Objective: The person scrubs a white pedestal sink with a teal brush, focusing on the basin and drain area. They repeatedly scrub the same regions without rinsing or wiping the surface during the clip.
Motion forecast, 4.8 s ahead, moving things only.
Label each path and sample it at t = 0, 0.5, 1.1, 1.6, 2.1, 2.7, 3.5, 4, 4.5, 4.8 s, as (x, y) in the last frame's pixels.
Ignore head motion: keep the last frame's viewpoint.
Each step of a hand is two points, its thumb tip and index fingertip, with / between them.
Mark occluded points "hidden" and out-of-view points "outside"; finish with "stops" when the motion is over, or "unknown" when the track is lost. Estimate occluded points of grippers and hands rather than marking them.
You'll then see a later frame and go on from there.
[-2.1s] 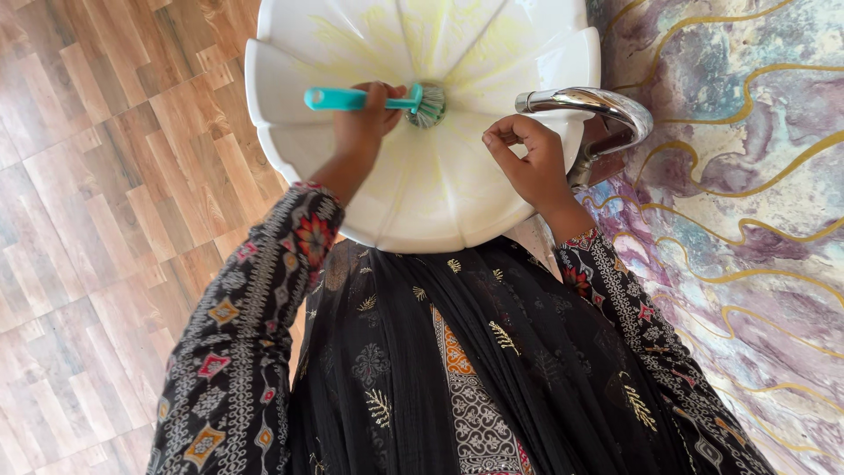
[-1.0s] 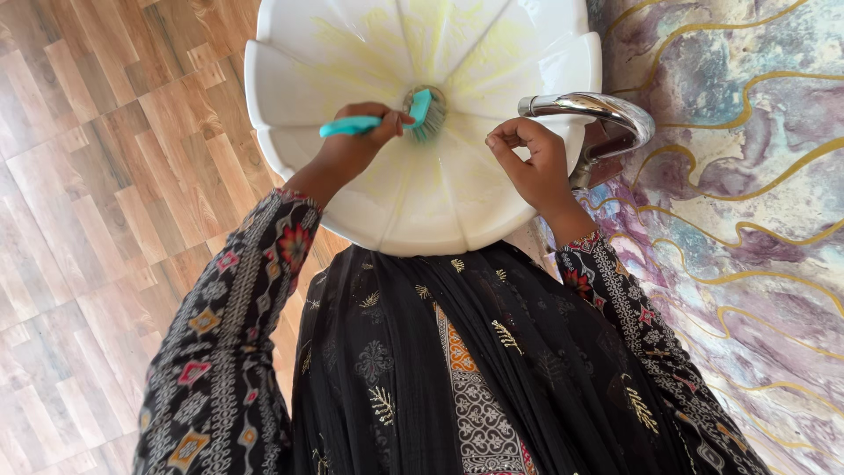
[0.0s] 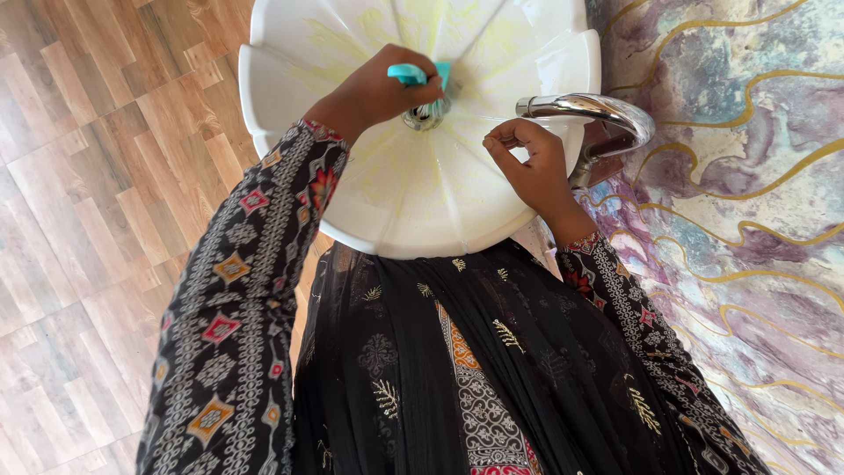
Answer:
teal scrub brush: (422, 77) (395, 212) (409, 193) (438, 182) (392, 182) (411, 152) (501, 228) (516, 263) (442, 228) (433, 106)
left hand: (444, 89)/(438, 80) (400, 235)/(396, 232) (419, 212)/(422, 212) (453, 197)/(446, 192) (349, 159)/(340, 134) (339, 151)/(335, 132) (348, 163)/(334, 143) (346, 163)/(331, 145) (341, 160)/(331, 146) (336, 162)/(326, 144)
right hand: (488, 142)/(493, 138) (483, 131)/(487, 131) (474, 178)/(472, 144) (422, 193)/(432, 199) (381, 206)/(408, 214) (417, 162)/(419, 151) (514, 272)/(511, 270) (546, 315)/(539, 302) (482, 270)/(477, 269) (460, 145)/(461, 139)

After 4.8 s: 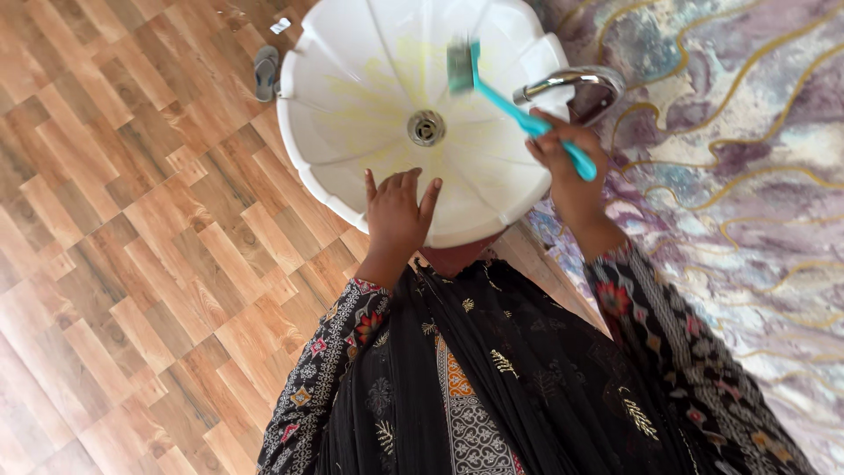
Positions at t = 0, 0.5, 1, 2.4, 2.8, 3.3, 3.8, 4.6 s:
teal scrub brush: (517, 113) outside outside (469, 80) (471, 174) (492, 149) (474, 147) (463, 167)
left hand: (436, 181)/(418, 171) (422, 182)/(408, 173) (408, 178)/(394, 170) (402, 172)/(393, 165) (407, 171)/(400, 163) (406, 164)/(399, 160) (403, 161)/(397, 158) (402, 162)/(397, 153)
right hand: (548, 140)/(547, 136) outside outside (495, 72)/(494, 67) (482, 199)/(463, 181) (499, 125)/(485, 152) (463, 147)/(454, 153) (452, 166)/(448, 173)

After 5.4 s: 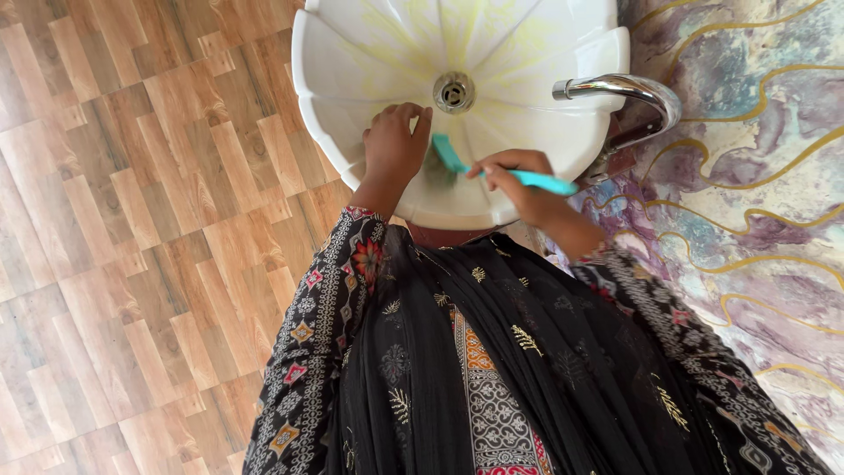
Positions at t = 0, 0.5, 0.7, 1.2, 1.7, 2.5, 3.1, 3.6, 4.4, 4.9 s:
teal scrub brush: (501, 174) (472, 150) (494, 155) (528, 146) (496, 154) (458, 171) (484, 135) (481, 144) (460, 150) (497, 130)
left hand: (428, 112)/(421, 116) (400, 87)/(398, 95) (395, 85)/(395, 94) (391, 86)/(397, 95) (387, 83)/(397, 94) (384, 76)/(397, 89) (386, 78)/(398, 91) stops
right hand: (489, 169)/(479, 176) (455, 146)/(450, 155) (479, 152)/(483, 171) (515, 140)/(522, 162) (481, 154)/(478, 167) (448, 177)/(444, 178) (466, 139)/(462, 144) (470, 152)/(469, 154) (445, 160)/(443, 160) (488, 141)/(488, 140)

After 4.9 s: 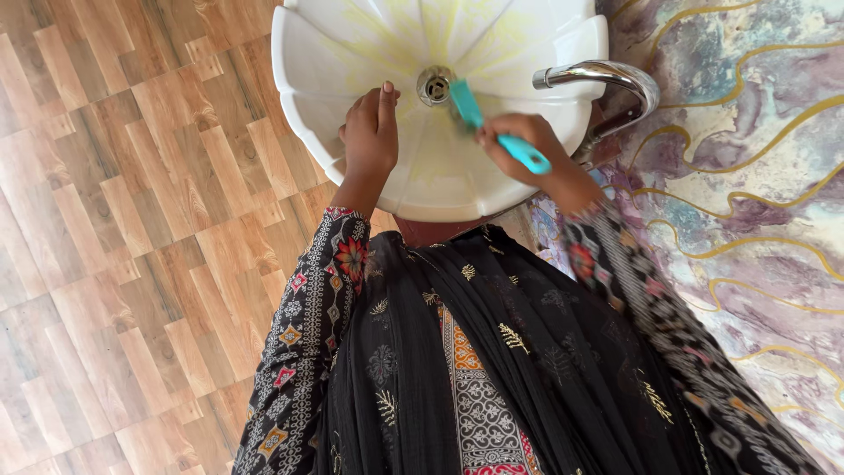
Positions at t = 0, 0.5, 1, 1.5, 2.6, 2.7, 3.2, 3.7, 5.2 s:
teal scrub brush: (493, 132) (490, 124) (484, 117) (481, 122) (468, 192) (497, 160) (488, 130) (482, 187) (490, 151)
right hand: (485, 143)/(485, 142) (480, 139)/(477, 132) (472, 124)/(464, 125) (475, 130)/(467, 128) (463, 219)/(455, 206) (481, 188)/(488, 179) (468, 168)/(465, 158) (482, 217)/(489, 210) (472, 184)/(482, 178)

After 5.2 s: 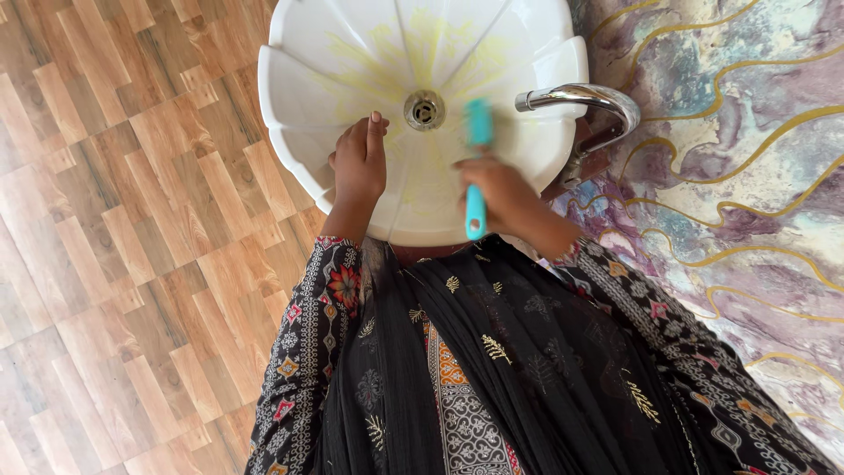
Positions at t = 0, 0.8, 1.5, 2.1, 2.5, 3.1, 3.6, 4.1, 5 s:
teal scrub brush: (476, 169) (465, 134) (508, 128) (538, 142) (465, 168) (473, 211) (429, 187) (430, 167) (448, 155)
left hand: (373, 113)/(387, 124) (372, 113)/(384, 128) (364, 114)/(383, 125) (360, 112)/(380, 122) (369, 112)/(386, 123) (360, 106)/(381, 113) (371, 118)/(380, 112) (464, 198)/(457, 183) (459, 176)/(456, 166)
right hand: (460, 201)/(469, 195) (463, 156)/(450, 154) (511, 161)/(505, 146) (535, 169)/(539, 162) (463, 198)/(464, 187) (463, 232)/(452, 221) (417, 209)/(431, 204) (421, 181)/(419, 150) (522, 135)/(522, 116)

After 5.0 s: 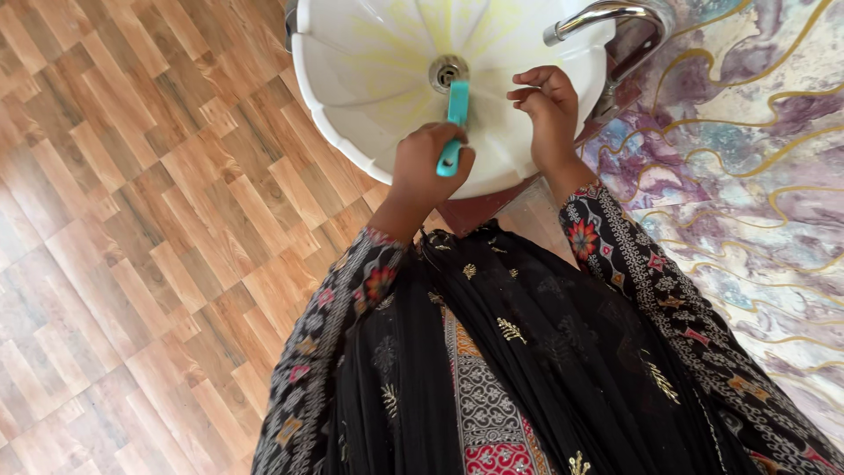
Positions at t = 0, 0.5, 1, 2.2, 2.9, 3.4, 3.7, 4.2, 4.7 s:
teal scrub brush: (454, 129) (454, 144) (487, 125) (440, 109) (470, 50) (482, 62) (476, 62) (469, 54) (476, 44)
left hand: (467, 148)/(464, 139) (467, 159)/(464, 151) (484, 141)/(488, 127) (433, 148)/(437, 135) (457, 99)/(461, 88) (462, 105)/(477, 89) (456, 109)/(468, 97) (453, 108)/(461, 93) (459, 98)/(463, 84)
right hand: (530, 101)/(527, 82) (535, 99)/(533, 89) (558, 97)/(549, 97) (561, 115)/(551, 121) (557, 127)/(546, 129) (557, 128)/(547, 130) (557, 126)/(547, 130) (558, 123)/(549, 127) (558, 118)/(548, 122)

